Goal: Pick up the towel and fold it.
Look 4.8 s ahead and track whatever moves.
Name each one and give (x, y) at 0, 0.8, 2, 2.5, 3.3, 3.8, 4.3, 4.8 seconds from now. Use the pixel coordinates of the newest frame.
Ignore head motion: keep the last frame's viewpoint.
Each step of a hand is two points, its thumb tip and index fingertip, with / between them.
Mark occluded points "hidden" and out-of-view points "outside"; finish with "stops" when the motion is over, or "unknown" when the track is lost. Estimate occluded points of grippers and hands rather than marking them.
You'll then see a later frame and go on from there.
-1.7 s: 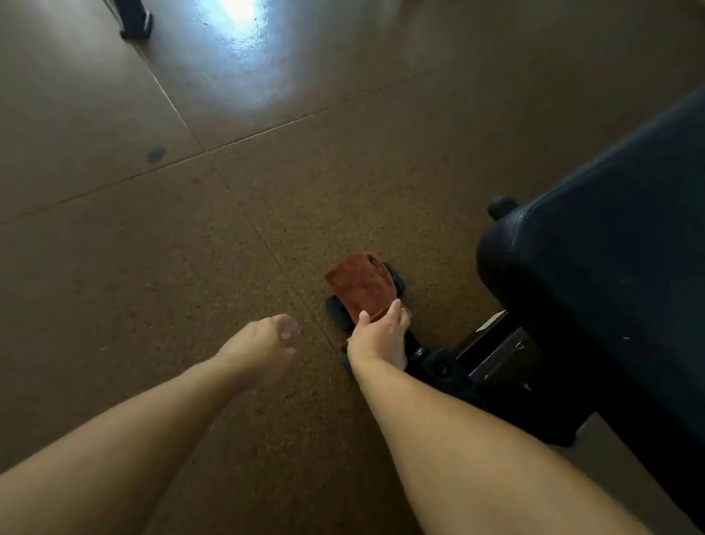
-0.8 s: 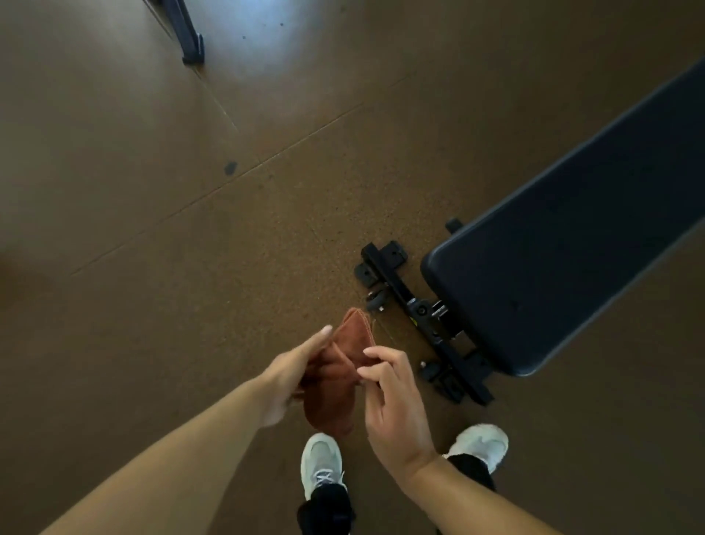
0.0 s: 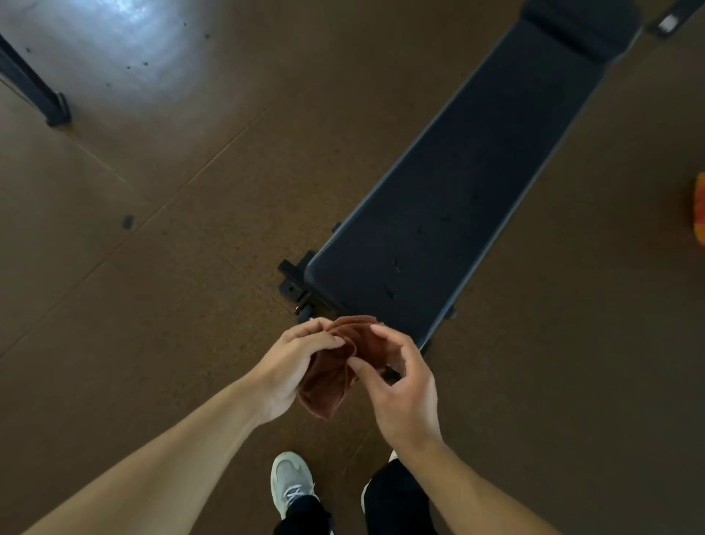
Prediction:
brown towel: (339, 362) (353, 373) (387, 314) (395, 267) (403, 253) (405, 232) (393, 280) (420, 237)
left hand: (341, 342)/(343, 343) (350, 335)/(362, 344) (322, 253)/(328, 236) (377, 297)/(377, 257) (410, 274)/(393, 233) (428, 235)/(388, 221) (421, 329)/(384, 315) (427, 232)/(403, 215)
right hand: (353, 361)/(377, 324) (355, 377)/(365, 360) (493, 316)/(481, 320) (408, 288)/(425, 258) (414, 253)/(421, 229) (404, 221)/(383, 192) (401, 297)/(369, 279) (460, 218)/(454, 190)

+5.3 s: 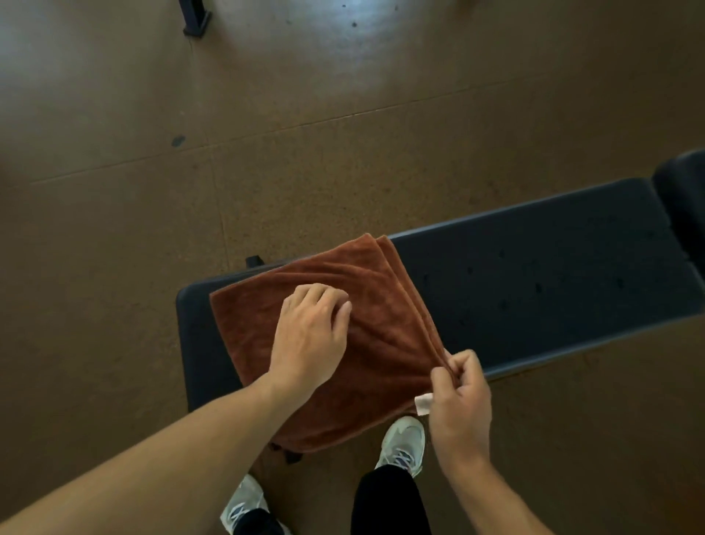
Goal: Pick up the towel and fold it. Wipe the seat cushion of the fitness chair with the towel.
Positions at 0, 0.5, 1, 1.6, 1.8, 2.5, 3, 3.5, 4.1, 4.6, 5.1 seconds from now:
brown towel: (336, 342) (299, 348) (286, 354) (241, 357) (219, 361) (260, 348) (232, 361) (274, 338) (278, 342) (294, 341) (256, 354)
left hand: (350, 301)/(350, 294) (260, 268)/(269, 284) (207, 292)/(210, 286) (132, 380)/(129, 360) (128, 385)/(126, 361) (191, 320)/(182, 314) (154, 258)/(158, 263) (252, 371)/(249, 351) (235, 424)/(240, 383) (169, 449)/(174, 409) (179, 437)/(168, 394)
right hand: (437, 371)/(445, 382) (319, 443)/(310, 439) (280, 463)/(258, 435) (209, 358)/(216, 312) (178, 361)/(181, 317) (258, 469)/(245, 411) (281, 405)/(266, 366) (319, 376)/(338, 350) (235, 328)/(239, 283) (263, 337)/(265, 300) (221, 360)/(226, 319)

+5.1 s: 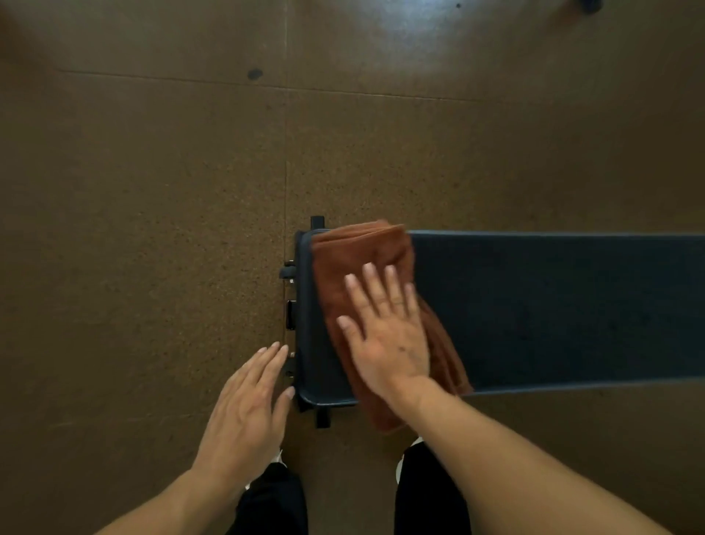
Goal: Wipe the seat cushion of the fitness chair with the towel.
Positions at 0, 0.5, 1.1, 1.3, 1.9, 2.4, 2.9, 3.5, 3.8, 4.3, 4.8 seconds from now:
brown towel: (382, 318) (463, 303) (657, 306) (539, 315) (419, 314) (441, 298) (400, 344) (378, 284) (409, 326) (647, 289) (458, 317)
left hand: (290, 383)/(279, 337) (368, 338)/(359, 290) (473, 322)/(442, 276) (463, 336)/(445, 284) (372, 385)/(324, 342) (409, 436)/(381, 384) (303, 490)/(265, 447) (289, 375)/(262, 337) (324, 335)/(320, 294) (450, 313)/(423, 273) (376, 419)/(358, 369)
right hand: (346, 315)/(353, 275) (442, 283)/(439, 250) (640, 278)/(653, 258) (512, 300)/(517, 266) (401, 307)/(386, 276) (406, 265)/(412, 228) (396, 370)/(367, 345) (329, 274)/(321, 239) (387, 369)/(361, 337) (608, 264)/(613, 234) (428, 357)/(418, 316)

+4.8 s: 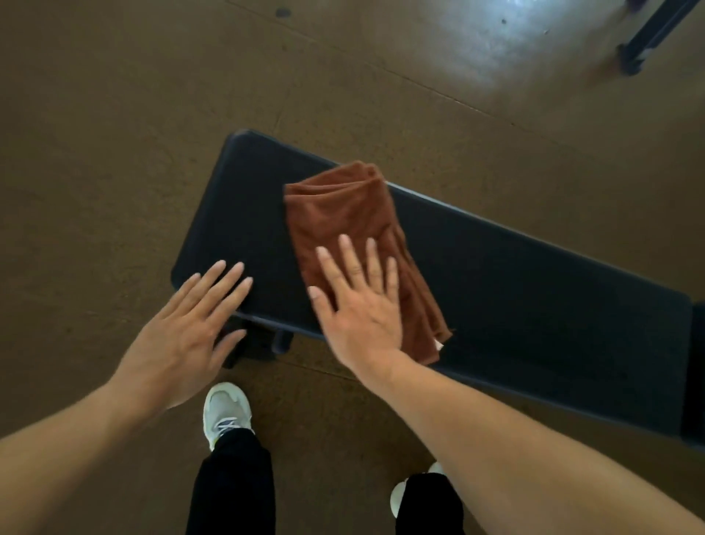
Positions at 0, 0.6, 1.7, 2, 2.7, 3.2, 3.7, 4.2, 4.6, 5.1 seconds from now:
brown towel: (362, 260) (287, 272) (667, 344) (674, 358) (402, 303) (520, 343) (663, 344) (656, 323) (596, 282) (672, 313)
left hand: (239, 331)/(242, 279) (236, 301)/(230, 259) (670, 340)/(664, 308) (665, 363)/(674, 333) (362, 334)/(358, 288) (498, 375)/(488, 330) (653, 352)/(653, 318) (597, 287)/(585, 239) (501, 295)/(470, 245) (507, 300)/(473, 246)
right hand: (317, 289)/(323, 248) (263, 321)/(253, 275) (660, 360)/(659, 328) (649, 380)/(660, 352) (379, 348)/(370, 306) (507, 390)/(500, 348) (638, 367)/(642, 337) (692, 279)/(667, 274) (570, 257)/(554, 239) (683, 301)/(671, 280)

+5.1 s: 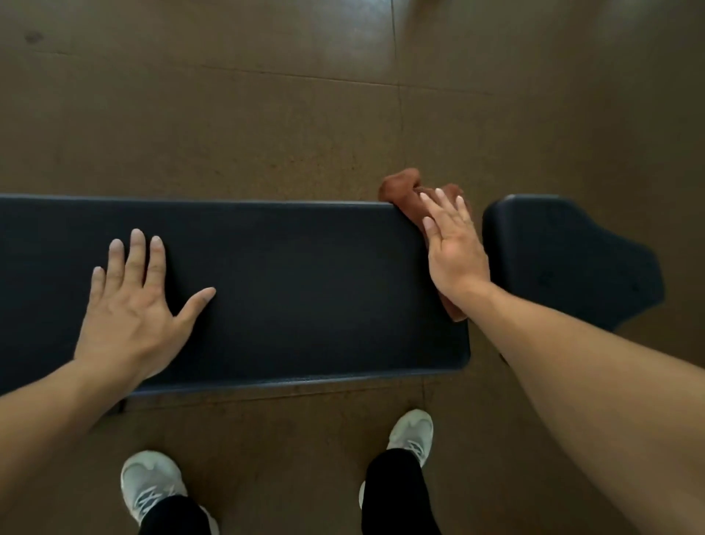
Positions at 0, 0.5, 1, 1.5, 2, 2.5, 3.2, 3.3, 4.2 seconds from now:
brown towel: (432, 232) (341, 324) (426, 306) (432, 314) (233, 329) outside outside outside (401, 298)
left hand: (205, 285)/(149, 235) (210, 298)/(165, 255) (248, 312)/(205, 267) (288, 407)/(280, 349) (81, 421)/(95, 368) outside outside outside (224, 312)/(195, 267)
right hand: (430, 216)/(424, 196) (310, 392)/(311, 353) (416, 333)/(428, 300) (414, 345)/(415, 318) (184, 367)/(180, 325) outside outside outside (369, 294)/(375, 261)

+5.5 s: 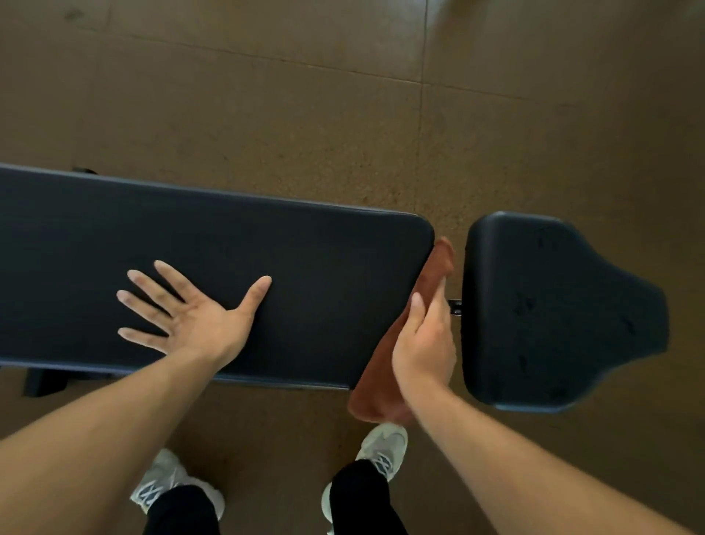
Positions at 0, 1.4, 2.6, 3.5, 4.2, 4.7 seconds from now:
brown towel: (401, 342) (385, 317) (165, 328) outside (20, 288) outside
left hand: (272, 274)/(163, 264) (161, 419)/(153, 318) outside outside outside outside
right hand: (421, 293)/(443, 271) (367, 348)/(386, 317) (123, 367)/(148, 329) outside outside/(27, 234) outside

